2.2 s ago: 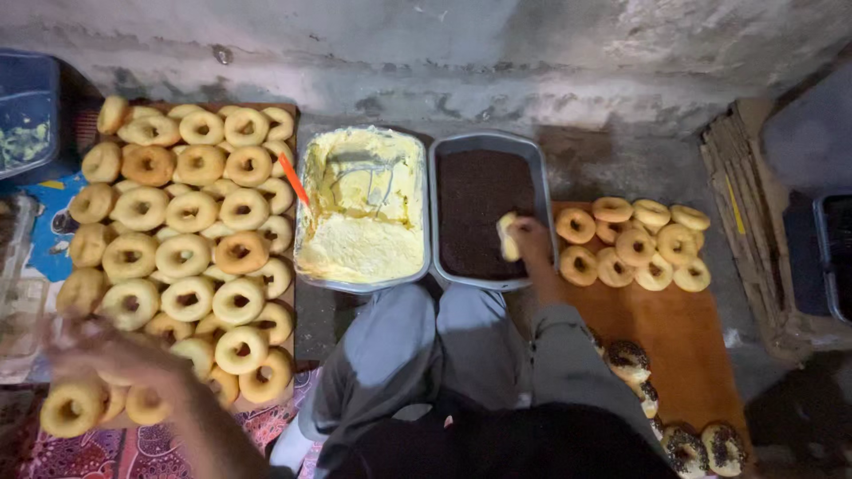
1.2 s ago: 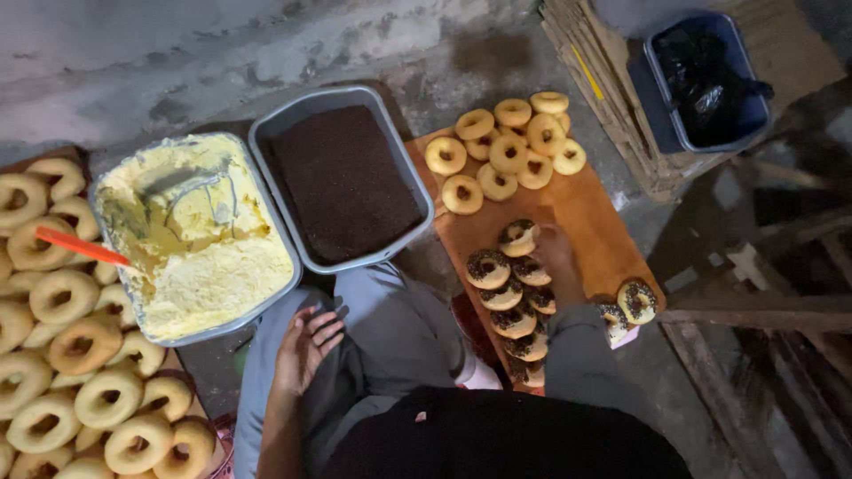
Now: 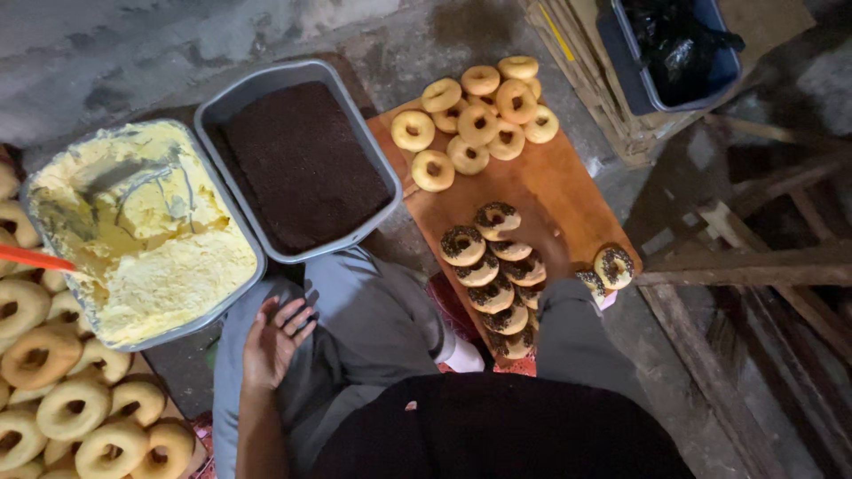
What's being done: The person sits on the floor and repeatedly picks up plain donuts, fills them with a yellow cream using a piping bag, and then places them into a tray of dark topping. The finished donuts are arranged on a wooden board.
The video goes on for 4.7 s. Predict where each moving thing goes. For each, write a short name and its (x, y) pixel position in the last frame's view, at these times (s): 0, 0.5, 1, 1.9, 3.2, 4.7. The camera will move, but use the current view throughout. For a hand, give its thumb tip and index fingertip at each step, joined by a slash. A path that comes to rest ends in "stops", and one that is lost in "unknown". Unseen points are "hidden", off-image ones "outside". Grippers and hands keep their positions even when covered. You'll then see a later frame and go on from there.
ring donut: (433, 170) (433, 170) (433, 170) (433, 170) (431, 175) (192, 361)
ring donut: (467, 154) (467, 154) (467, 154) (467, 154) (469, 164) (218, 296)
left hand: (259, 315)/(277, 298) (257, 316)/(278, 299) (255, 319)/(278, 299) (254, 322)/(274, 301) (240, 316)/(263, 294) (155, 370)/(188, 346)
right hand: (506, 236)/(521, 195) (575, 284)/(600, 246) (530, 304)/(552, 253) (504, 263)/(525, 213) (439, 175)/(451, 153) (220, 308)/(208, 293)

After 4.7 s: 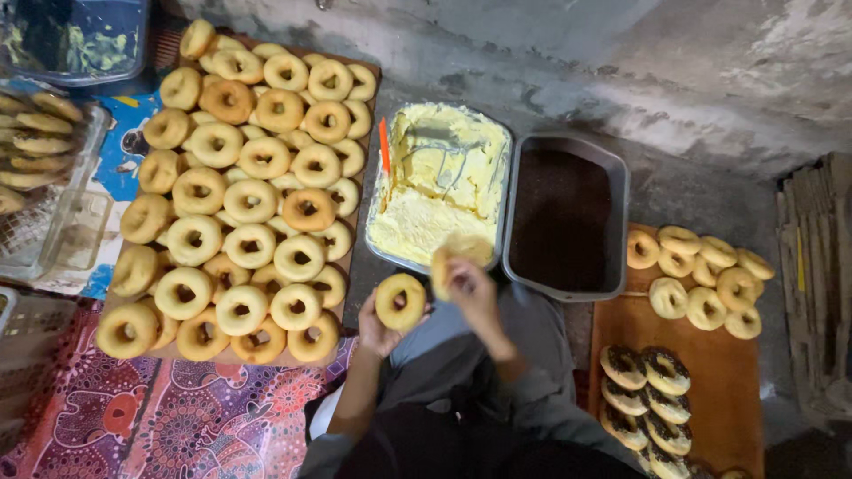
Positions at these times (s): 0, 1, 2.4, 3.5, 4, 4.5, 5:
ring donut: (399, 302) (347, 353) (399, 289) (440, 309) (460, 299) (449, 297) (474, 321)
ring donut: (449, 271) (415, 297) (420, 283) (469, 321) (485, 307) (478, 302) (542, 248)
left hand: (371, 287)/(403, 289) (311, 330)/(353, 345) (380, 284)/(405, 267) (420, 295)/(452, 285) (449, 316)/(452, 284) (428, 287)/(455, 275) (452, 308)/(478, 308)
right hand: (450, 283)/(452, 266) (446, 279)/(425, 277) (435, 288)/(429, 269) (485, 326)/(475, 303) (488, 320)/(489, 297) (491, 330)/(483, 295) (542, 262)/(540, 251)

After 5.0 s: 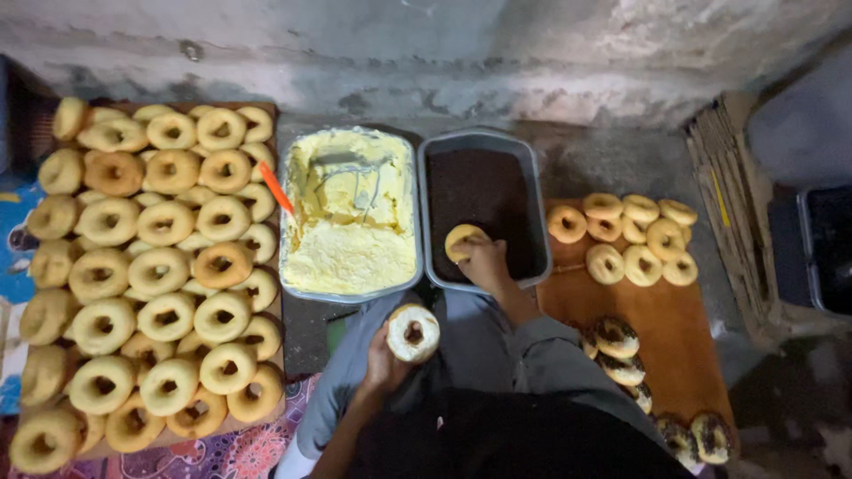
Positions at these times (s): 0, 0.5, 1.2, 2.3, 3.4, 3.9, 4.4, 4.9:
ring donut: (413, 333) (405, 331) (430, 353) (612, 333) (690, 400) (663, 389) stops
ring donut: (465, 243) (636, 371) hidden (684, 430) stops
ring donut: (604, 263) (604, 263) (604, 263) (604, 263) (604, 263) (604, 263) (641, 263) (633, 250)
golden ring donut: (664, 239) (664, 239) (664, 239) (664, 239) (664, 239) (664, 239) (664, 239) (638, 239)
left hand: (389, 326)/(416, 318) (377, 321)/(404, 307) (409, 339)/(435, 330) (380, 324)/(406, 318) (384, 319)/(412, 316) (386, 319)/(415, 316) (374, 318)/(405, 315) (406, 320)/(428, 313)
right hand: (470, 257)/(467, 246) (654, 382)/(652, 368) (693, 399)/(709, 394) (637, 339)/(622, 324) (664, 419)/(706, 380) (667, 358)/(711, 343) (668, 252)/(678, 263) (640, 247)/(645, 247)

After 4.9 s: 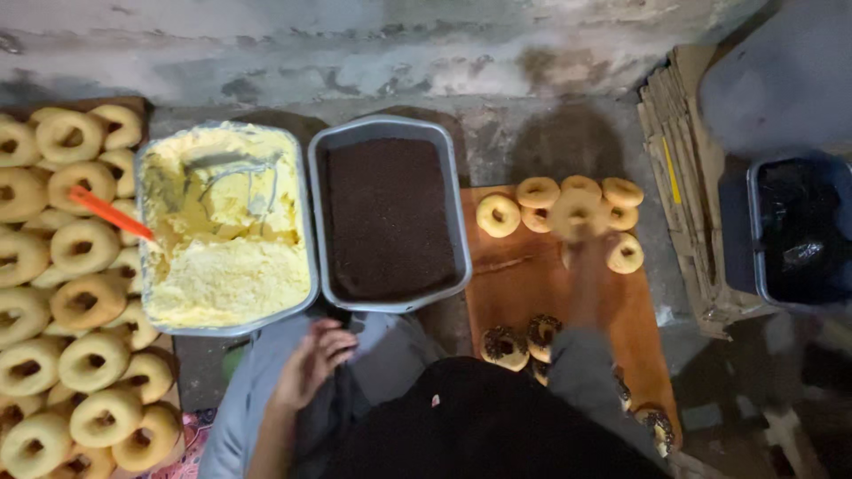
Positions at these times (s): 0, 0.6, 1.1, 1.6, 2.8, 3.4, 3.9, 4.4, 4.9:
ring donut: (572, 221) (245, 346) (231, 332) (247, 331) (239, 349) (255, 333) (285, 319) (304, 338) (329, 331)
golden ring donut: (582, 206) (242, 304) (226, 267) (232, 291) (270, 343) (261, 354) (384, 232) (449, 269) (619, 341)
left hand: (306, 331)/(338, 318) (203, 343)/(236, 319) (196, 337)/(222, 311) (211, 330)/(237, 303) (219, 376)/(243, 334) (221, 348)/(261, 316) (245, 323)/(277, 300) (268, 336)/(295, 321) (293, 331)/(329, 307)
right hand: (575, 220)/(582, 218) (260, 322)/(249, 302) (233, 306)/(216, 289) (240, 320)/(229, 289) (284, 348)/(277, 328) (287, 375)/(269, 340) (377, 256)/(375, 229) (474, 263)/(463, 253) (640, 348)/(648, 339)

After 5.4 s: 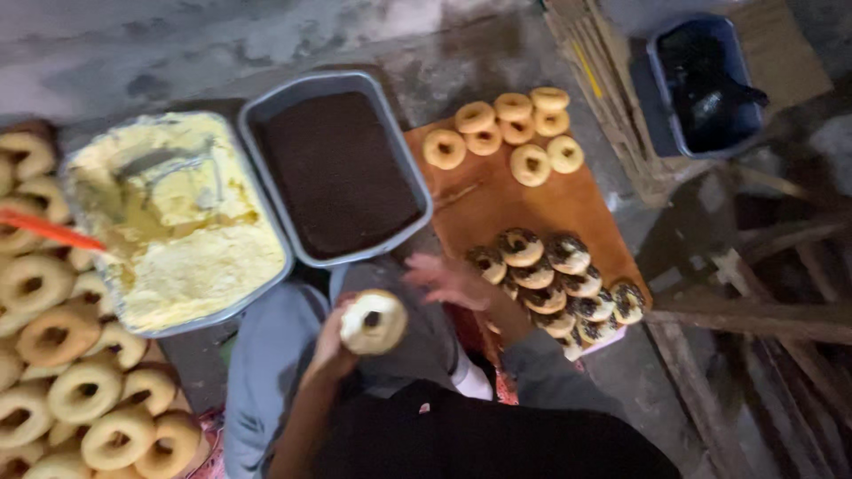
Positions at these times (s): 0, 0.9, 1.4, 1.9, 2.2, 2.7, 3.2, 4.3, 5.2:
ring donut: (371, 322) (463, 222) (560, 228) (544, 233) stops
pale ring donut: (530, 164) (530, 164) (530, 164) (530, 164) (530, 164) (514, 186) (351, 268) (197, 357) (200, 344)
pale ring donut: (564, 154) (564, 154) (564, 154) (564, 154) (569, 149) (503, 180) (396, 230) (174, 272) (192, 336)
left hand: (340, 302)/(358, 295) (261, 320)/(276, 307) (309, 302)/(332, 284) (402, 262)/(420, 255) (396, 260)/(415, 252) (404, 263)/(417, 253) (329, 283)/(336, 268) (169, 377)/(187, 347) (177, 355)/(197, 324)
right hand: (442, 297)/(426, 287) (491, 216)/(481, 204) (579, 225)/(583, 217) (588, 217)/(585, 214) (557, 173)/(574, 155) (522, 175)/(538, 159) (404, 225)/(417, 206) (184, 301)/(160, 285) (213, 332)/(185, 316)

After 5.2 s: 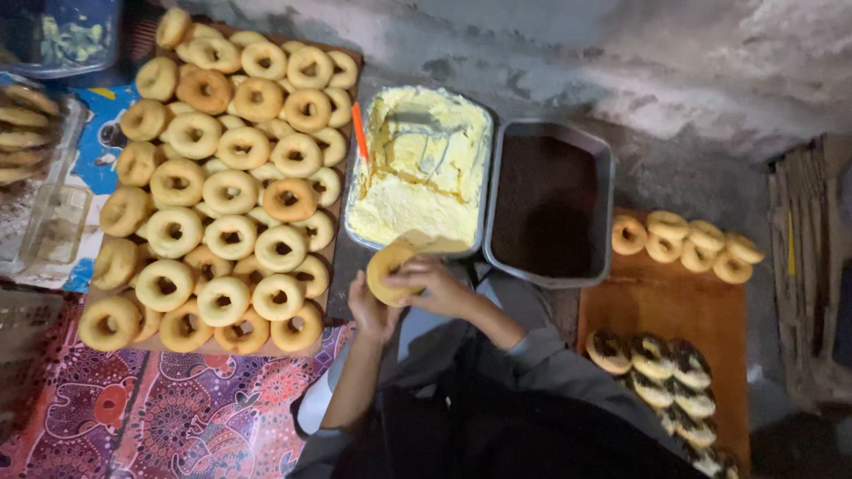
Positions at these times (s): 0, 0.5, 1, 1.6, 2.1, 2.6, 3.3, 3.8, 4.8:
pale ring donut: (382, 279) (382, 276) (391, 277) (427, 278) (443, 300) (509, 314) (516, 346) (525, 253) (738, 446)
pale ring donut: (394, 273) (434, 220) (403, 273) (447, 277) (543, 246) (756, 454) outside stops
left hand: (365, 278)/(389, 264) (356, 289)/(375, 269) (378, 271)/(400, 260) (409, 274)/(433, 263) (420, 291)/(442, 286) (497, 301)/(519, 296) (510, 311)/(521, 311) (423, 277)/(435, 276) (474, 289)/(490, 290)
right hand: (409, 279)/(401, 255) (414, 246)/(411, 221) (421, 294)/(409, 273) (464, 302)/(459, 264) (547, 263)/(544, 246) (771, 473)/(779, 460) (567, 341)/(553, 327) (528, 252)/(526, 244) (771, 456)/(778, 455)

